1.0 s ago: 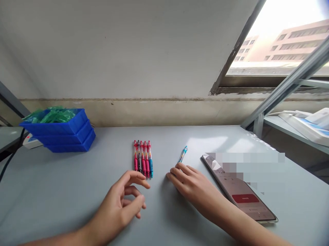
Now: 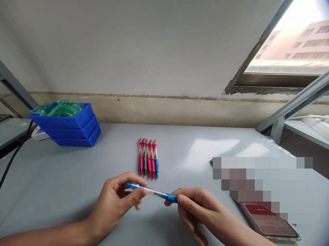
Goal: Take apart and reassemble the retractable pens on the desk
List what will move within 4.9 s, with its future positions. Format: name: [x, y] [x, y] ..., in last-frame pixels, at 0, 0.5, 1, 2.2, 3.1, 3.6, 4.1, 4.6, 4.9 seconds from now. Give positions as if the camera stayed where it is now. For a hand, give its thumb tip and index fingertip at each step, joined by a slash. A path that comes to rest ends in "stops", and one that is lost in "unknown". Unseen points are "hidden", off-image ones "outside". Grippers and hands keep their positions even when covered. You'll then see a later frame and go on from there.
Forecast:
blue retractable pen: [154, 193] [155, 193] [156, 194] [159, 186] [159, 190] [158, 188] [158, 188] [156, 187] [146, 179]
left hand: [150, 189]/[146, 190] [149, 189]/[148, 189] [147, 187]/[146, 188] [137, 181]/[139, 182] [145, 188]/[150, 187] [146, 187]/[150, 184] [145, 185]/[149, 184] [146, 186]/[151, 183] [138, 172]/[141, 158]
right hand: [173, 192]/[169, 212] [181, 198]/[167, 187] [179, 199]/[173, 207] [179, 191]/[188, 197] [181, 199]/[178, 205] [184, 186]/[177, 193] [183, 188]/[187, 215] [179, 186]/[194, 221] [174, 190]/[178, 214]

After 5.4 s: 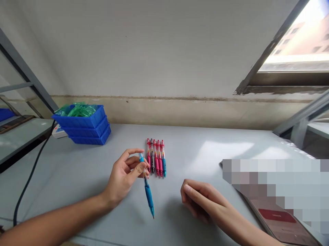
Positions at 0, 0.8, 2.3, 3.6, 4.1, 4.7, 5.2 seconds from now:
blue retractable pen: [147, 185] [144, 183] [145, 162] [176, 170] [176, 170] [176, 170] [171, 161]
left hand: [149, 163]/[143, 152] [147, 159]/[139, 153] [148, 181]/[154, 159] [183, 239]/outside [176, 235]/outside [158, 188]/[171, 188] [161, 182]/[165, 180]
right hand: [181, 185]/[189, 208] [179, 186]/[192, 211] [163, 183]/[154, 166] unknown

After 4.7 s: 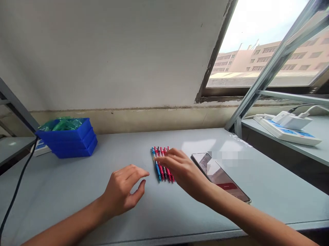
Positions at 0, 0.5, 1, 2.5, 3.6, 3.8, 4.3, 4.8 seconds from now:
blue retractable pen: [156, 165] [153, 161] [147, 186] [147, 179] [145, 177] [145, 177] [142, 175] [144, 177]
left hand: [142, 181]/[151, 178] [144, 176]/[148, 175] [141, 168]/[143, 165] [145, 167]/[142, 169] [138, 160]/[134, 162] [137, 159]/[133, 161] [126, 152]/[125, 155] [138, 160]/[135, 164]
right hand: [167, 165]/[155, 163] [161, 180]/[156, 186] [162, 213]/[152, 215] [150, 185]/[157, 201] [154, 183]/[153, 193] [154, 187]/[154, 191] [154, 191]/[156, 196] [152, 194]/[157, 196]

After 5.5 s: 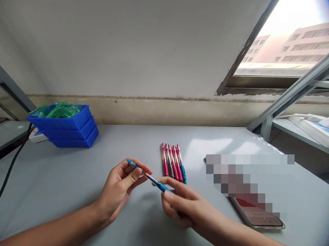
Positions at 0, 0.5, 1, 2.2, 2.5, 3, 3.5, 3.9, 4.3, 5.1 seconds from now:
red retractable pen: [165, 162] [165, 162] [165, 162] [165, 162] [165, 162] [165, 162] [165, 162] [165, 161] [153, 171] [147, 177]
blue retractable pen: [152, 179] [151, 177] [149, 177] [139, 181] [137, 184] [141, 169] [145, 159] stops
left hand: [144, 166]/[142, 169] [143, 164]/[140, 165] [142, 165]/[140, 166] [140, 157]/[135, 150] [141, 158]/[136, 152] [142, 148]/[137, 141] [145, 149]/[144, 143] [138, 166]/[135, 194] [143, 175]/[143, 164] [137, 167]/[138, 172]
right hand: [162, 191]/[159, 194] [161, 193]/[167, 194] [161, 195]/[175, 205] [152, 193]/[152, 207] [153, 195]/[152, 206] [161, 201]/[157, 209] [171, 187]/[160, 186] [173, 183]/[161, 184] [187, 177]/[182, 177] [164, 185]/[154, 194]

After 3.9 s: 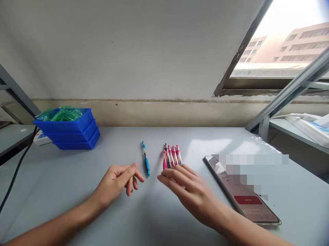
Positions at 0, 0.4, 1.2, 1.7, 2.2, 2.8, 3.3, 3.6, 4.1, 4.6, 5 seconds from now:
red retractable pen: [164, 161] [153, 170] [147, 176] [148, 181] [147, 181] [148, 177] [148, 177] [149, 183] [147, 178] [147, 181] [141, 172]
left hand: [139, 165]/[136, 192] [143, 174]/[143, 164] [138, 166]/[139, 172] [138, 167]/[139, 174] [136, 167]/[138, 173] [123, 155]/[126, 163] [132, 163]/[134, 169] [144, 174]/[144, 179] [141, 169]/[141, 174] [144, 174]/[143, 177] [138, 162]/[140, 157]
right hand: [172, 181]/[161, 183] [185, 175]/[180, 175] [163, 184]/[154, 193] [160, 189]/[162, 196] [161, 191]/[161, 198] [165, 192]/[172, 196] [162, 191]/[170, 196] [165, 180]/[166, 207] [163, 186]/[165, 192] [162, 187]/[172, 210] [164, 185]/[155, 185]

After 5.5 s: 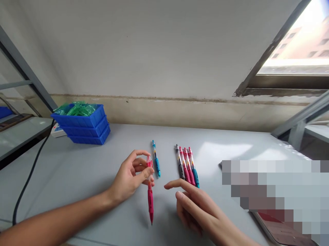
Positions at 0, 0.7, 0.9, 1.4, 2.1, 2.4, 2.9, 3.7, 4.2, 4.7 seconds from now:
red retractable pen: [150, 189] [149, 186] [148, 186] [152, 158] stops
black retractable pen: [180, 163] [180, 163] [180, 163] [180, 163] [180, 161] [191, 167] [160, 180] [160, 185] stops
left hand: [156, 167]/[150, 156] [154, 164]/[145, 155] [153, 163]/[145, 155] [154, 145]/[149, 137] [156, 195]/[162, 184] [153, 185]/[157, 179] [151, 169]/[151, 173] [151, 172]/[152, 166] [147, 170]/[150, 166] [145, 170]/[148, 165]
right hand: [175, 190]/[165, 190] [174, 192]/[165, 192] [174, 192]/[165, 192] [173, 198]/[164, 199] [184, 185]/[177, 187] [210, 176]/[201, 172] [191, 186]/[179, 188] [176, 193]/[174, 205] [176, 191]/[175, 204] [175, 198]/[180, 203]

